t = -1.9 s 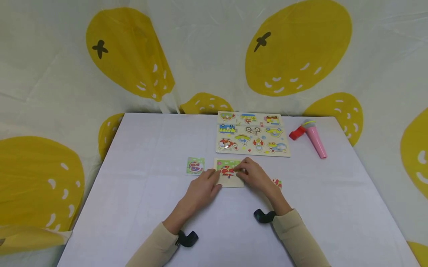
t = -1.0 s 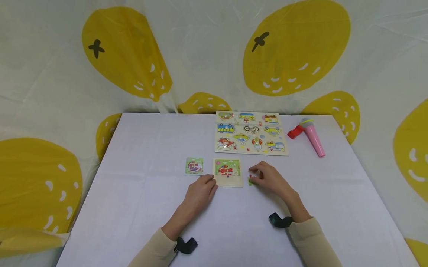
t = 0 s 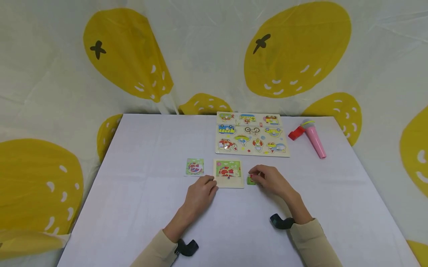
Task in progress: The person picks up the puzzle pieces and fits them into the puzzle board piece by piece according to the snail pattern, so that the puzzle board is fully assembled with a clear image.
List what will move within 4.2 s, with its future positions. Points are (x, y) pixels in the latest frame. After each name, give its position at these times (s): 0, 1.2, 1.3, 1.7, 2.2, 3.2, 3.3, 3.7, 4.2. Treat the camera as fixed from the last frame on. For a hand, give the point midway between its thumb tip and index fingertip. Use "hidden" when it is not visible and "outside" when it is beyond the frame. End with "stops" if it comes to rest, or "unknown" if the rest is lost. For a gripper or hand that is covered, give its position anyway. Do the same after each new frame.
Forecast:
green corner puzzle piece: (251, 179) (228, 177) (227, 177) (222, 179) (221, 181) stops
right hand: (255, 178) (234, 172) (231, 173) (227, 175) (225, 176) (229, 176) (231, 176) (240, 175) (251, 177)

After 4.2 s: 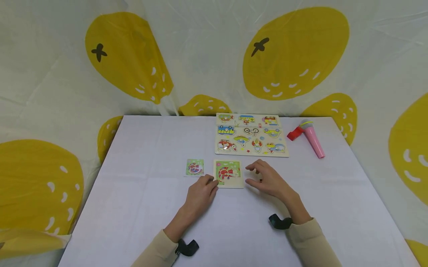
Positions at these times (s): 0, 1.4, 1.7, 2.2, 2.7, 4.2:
purple and red puzzle piece: hidden (264, 181) (264, 181) (256, 180) (244, 176) (228, 181)
right hand: (250, 177) (268, 184) (267, 184) (265, 179) (252, 176) (234, 180)

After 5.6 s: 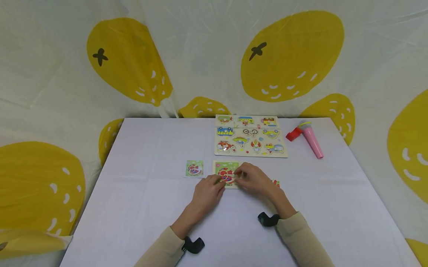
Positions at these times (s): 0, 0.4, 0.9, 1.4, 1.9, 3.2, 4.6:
red and green mushroom puzzle piece: (276, 183) (276, 183) (276, 183) (275, 183) (275, 183) (257, 177) (236, 181)
right hand: (240, 179) (252, 178) (268, 179) (278, 183) (280, 184) (264, 175) (240, 179)

